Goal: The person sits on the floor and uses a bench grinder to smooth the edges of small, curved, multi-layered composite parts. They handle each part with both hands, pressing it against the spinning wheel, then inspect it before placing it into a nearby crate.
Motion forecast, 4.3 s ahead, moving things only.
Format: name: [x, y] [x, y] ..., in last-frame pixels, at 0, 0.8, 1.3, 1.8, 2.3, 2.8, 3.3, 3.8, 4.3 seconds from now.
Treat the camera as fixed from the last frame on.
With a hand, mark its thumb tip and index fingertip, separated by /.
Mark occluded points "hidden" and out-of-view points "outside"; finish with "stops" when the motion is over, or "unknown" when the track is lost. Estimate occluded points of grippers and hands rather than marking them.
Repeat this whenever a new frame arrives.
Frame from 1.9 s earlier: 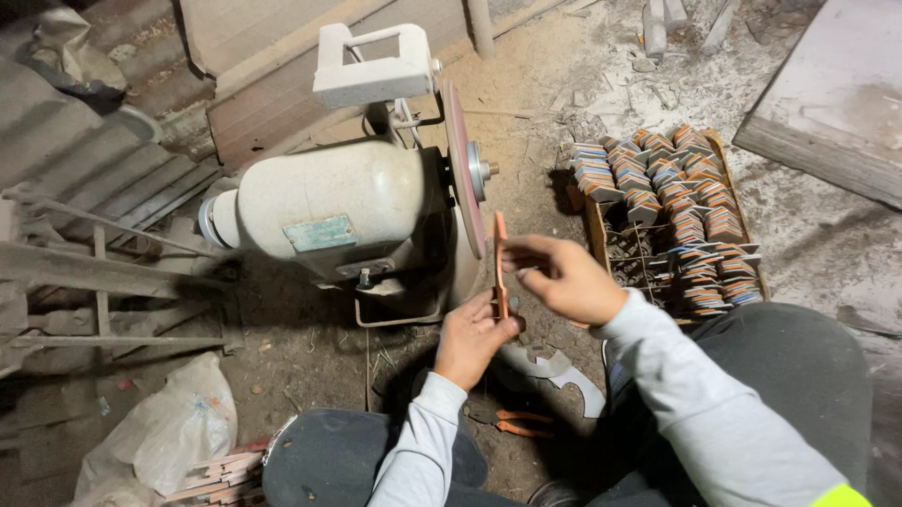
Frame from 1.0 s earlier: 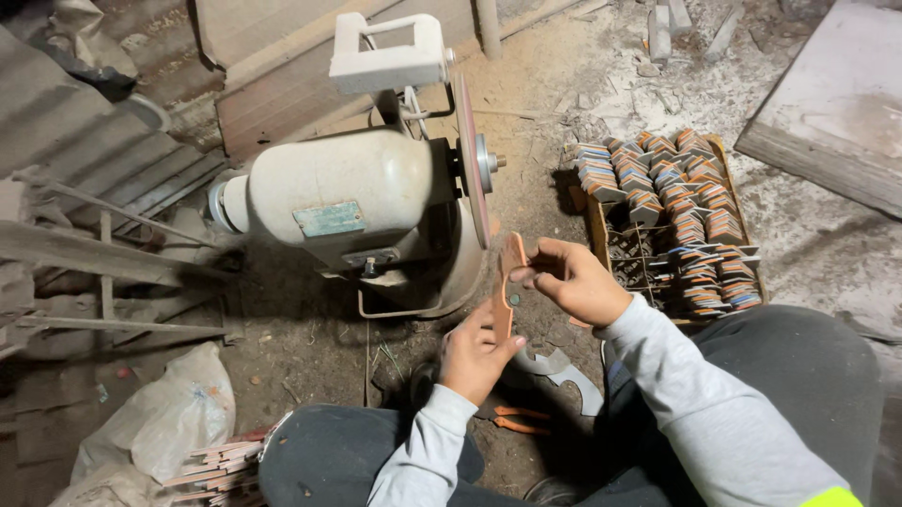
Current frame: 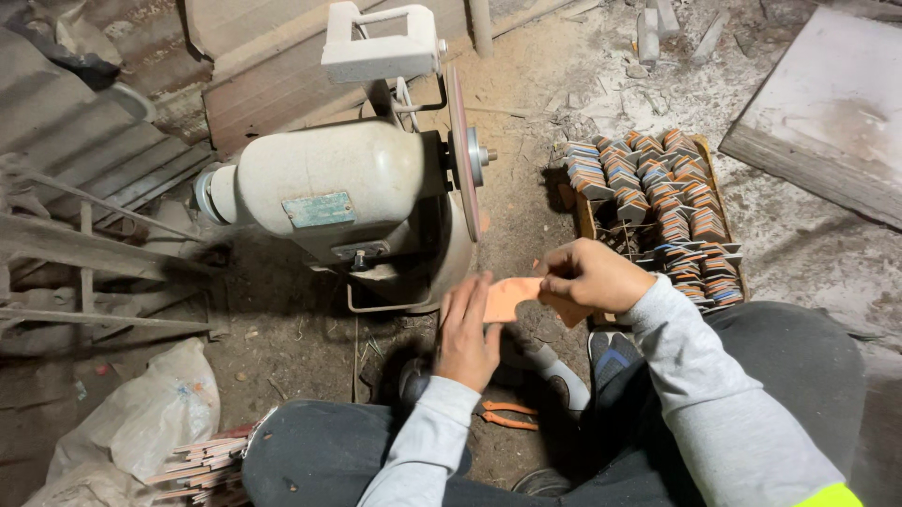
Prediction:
orange curved notched piece: [524, 293] [484, 226] [504, 270] [523, 259] [485, 235] [505, 282] [513, 271] [480, 229] [518, 273]
left hand: [492, 323]/[485, 274] [488, 277]/[489, 252] [497, 332]/[485, 296] [524, 330]/[494, 276] [501, 290]/[498, 261] [501, 346]/[490, 310] [509, 331]/[496, 291] [497, 273]/[491, 246] [504, 340]/[493, 299]
right hand: [545, 286]/[546, 287] [504, 235]/[482, 201] [538, 293]/[515, 267] [533, 263]/[537, 258] [510, 248]/[479, 211] [535, 300]/[510, 274] [523, 267]/[525, 269] [507, 245]/[478, 200] [532, 286]/[519, 266]

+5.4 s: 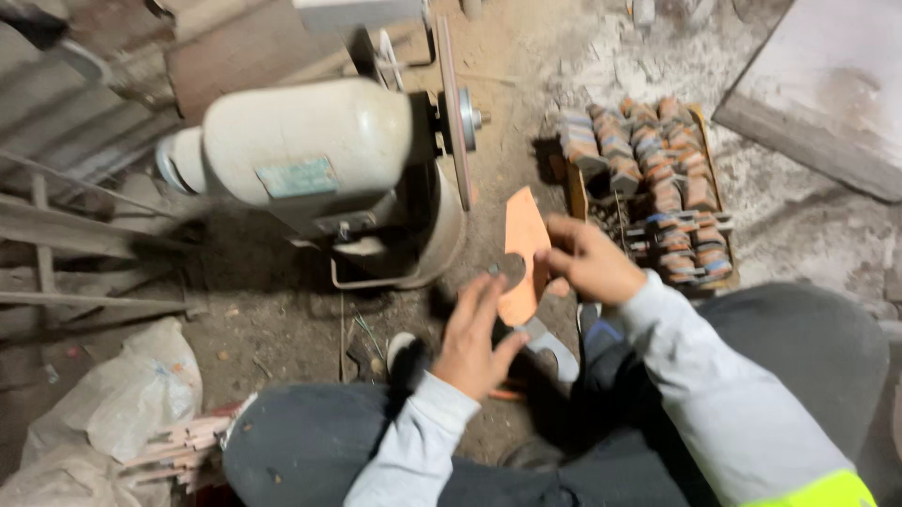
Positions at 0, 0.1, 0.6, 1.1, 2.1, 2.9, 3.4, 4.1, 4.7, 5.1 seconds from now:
orange curved notched piece: [527, 255] [543, 249] [532, 350] [559, 347] stops
white-grey curved notched piece: [521, 327] [521, 327] [521, 327] [470, 285] [475, 424] [523, 88] hidden [565, 83] [581, 135] [587, 78]
left hand: [519, 331]/[499, 278] [503, 319]/[478, 268] [486, 320]/[468, 279] [486, 318]/[471, 279] [508, 338]/[505, 332] [495, 257]/[496, 235] [493, 312]/[473, 271] [494, 256]/[499, 247] [504, 289]/[498, 255] [496, 258]/[499, 250]
right hand: [541, 255]/[529, 241] [545, 250]/[540, 236] [538, 348]/[534, 335] [512, 330]/[512, 311] [538, 304]/[525, 291] [504, 207]/[479, 168] [538, 265]/[507, 233] [502, 218]/[480, 168] [518, 253]/[489, 205] [501, 226]/[478, 175]

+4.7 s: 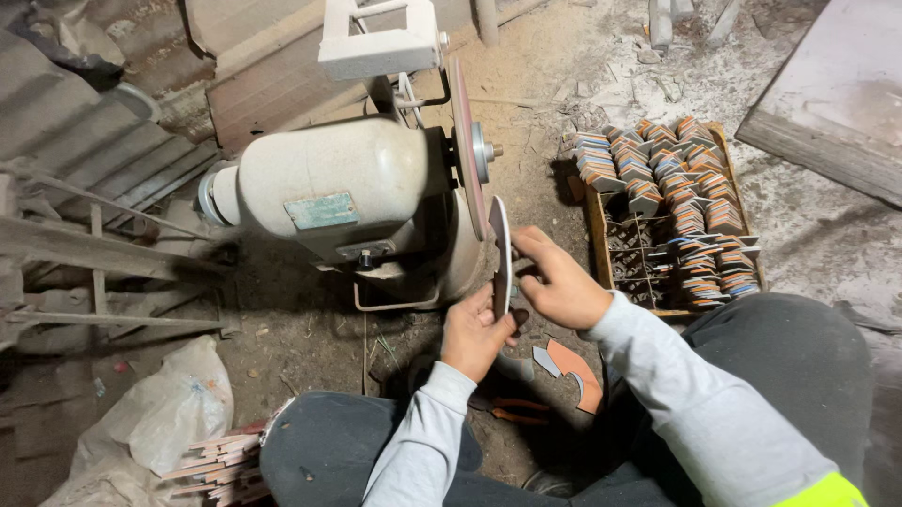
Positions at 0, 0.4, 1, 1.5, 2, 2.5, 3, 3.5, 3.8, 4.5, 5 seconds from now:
white-grey curved notched piece: [503, 258] [489, 242] [535, 282] [511, 250] [490, 240] [497, 287] [431, 303] [371, 313] [361, 309] [412, 338] [439, 338]
orange-handled pliers: [514, 410] [514, 410] [514, 410] [514, 410] [514, 410] [514, 410] [514, 410] [514, 410] [504, 407] [568, 392] [558, 392]
left hand: [516, 317]/[510, 283] [508, 287]/[511, 279] [556, 363]/[522, 326] [526, 304]/[515, 267] [501, 262]/[516, 258] [516, 338]/[472, 295] [382, 322]/[391, 294] [327, 311]/[341, 289] [321, 309]/[334, 288] [369, 330]/[384, 312] [404, 330]/[418, 314]
right hand: [528, 282]/[499, 236] [513, 256]/[489, 207] [562, 313]/[549, 271] [528, 252]/[515, 223] [516, 241]/[489, 207] [537, 292]/[518, 284] [501, 321]/[489, 328] [502, 399]/[496, 383] [504, 416]/[503, 393] [556, 426]/[568, 430] [551, 426]/[568, 421]

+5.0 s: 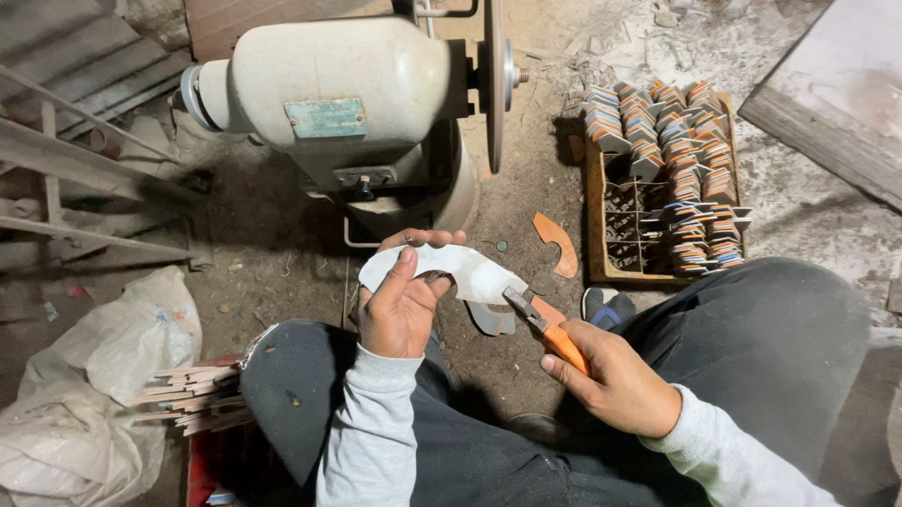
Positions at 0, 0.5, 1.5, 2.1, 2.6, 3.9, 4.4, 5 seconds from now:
white-grey curved notched piece: [444, 263] [458, 235] [436, 236] [525, 217] [503, 178] [505, 176] [504, 234] [505, 203]
orange-handled pliers: [552, 334] [549, 288] [505, 364] [525, 343] stops
left hand: [408, 251]/[424, 237] [448, 233]/[457, 212] [384, 236]/[398, 211] [540, 283]/[497, 218] [508, 199]/[517, 200] [507, 198]/[520, 197] [519, 294]/[483, 240] [512, 247]/[517, 225]
right hand: [544, 364]/[561, 361] [562, 314]/[556, 297] [493, 369]/[508, 355] [545, 192]/[545, 192] [525, 173]/[504, 138] [523, 179]/[502, 134] [550, 248]/[524, 220] [526, 217]/[505, 176]

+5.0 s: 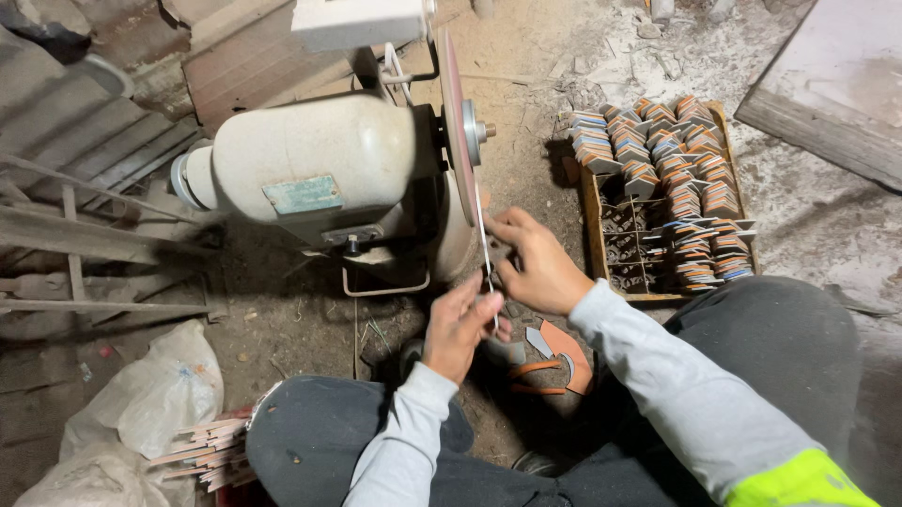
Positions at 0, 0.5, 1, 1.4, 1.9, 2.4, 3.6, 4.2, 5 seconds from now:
white-grey curved notched piece: [485, 253] [490, 273] [480, 227] [489, 294] [537, 246] [487, 212] [479, 221] [510, 249] [511, 251]
left hand: [495, 299]/[501, 271] [509, 331]/[478, 282] [481, 244]/[500, 245] [492, 348]/[467, 292] [536, 323]/[491, 268] [493, 288]/[477, 245] [491, 277]/[478, 250] [494, 325]/[476, 277] [478, 318]/[465, 269]
right hand: [508, 264]/[483, 226] [522, 285]/[493, 246] [500, 228]/[472, 178] [547, 277]/[512, 260] [546, 259]/[559, 251] [505, 233]/[488, 194] [503, 220]/[478, 184] [536, 269]/[512, 240] [552, 247]/[549, 217]

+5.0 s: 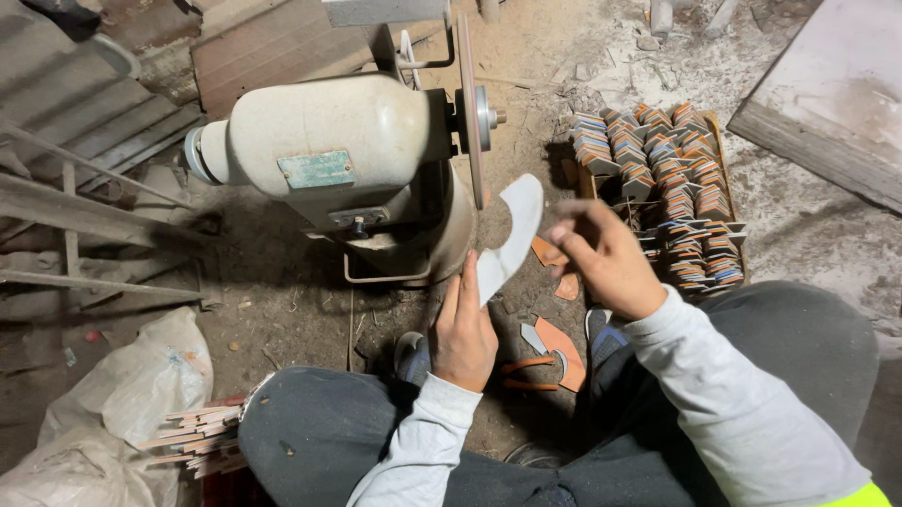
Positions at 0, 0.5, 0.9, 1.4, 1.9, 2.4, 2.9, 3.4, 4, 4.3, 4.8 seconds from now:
white-grey curved notched piece: [516, 237] [540, 268] [542, 260] [495, 212] [487, 204] [491, 253] [490, 210] [494, 276] [493, 301] [488, 281] [520, 282]
left hand: [480, 301]/[470, 251] [517, 306]/[504, 266] [537, 349]/[525, 271] [506, 261]/[506, 237] [495, 238]/[503, 240] [493, 319]/[457, 260] [507, 249]/[510, 234] [506, 344]/[474, 281] [488, 353]/[477, 276] [474, 309]/[466, 281] [546, 347]/[537, 313]
right hand: [555, 233]/[553, 206] [555, 257]/[545, 254] [548, 236]/[541, 237] [501, 209]/[500, 187] [507, 209]/[488, 175] [543, 265]/[521, 259] [515, 218]/[488, 178] [548, 268]/[518, 252] [528, 294]/[535, 256] [504, 285]/[535, 283] [534, 285]/[538, 284]

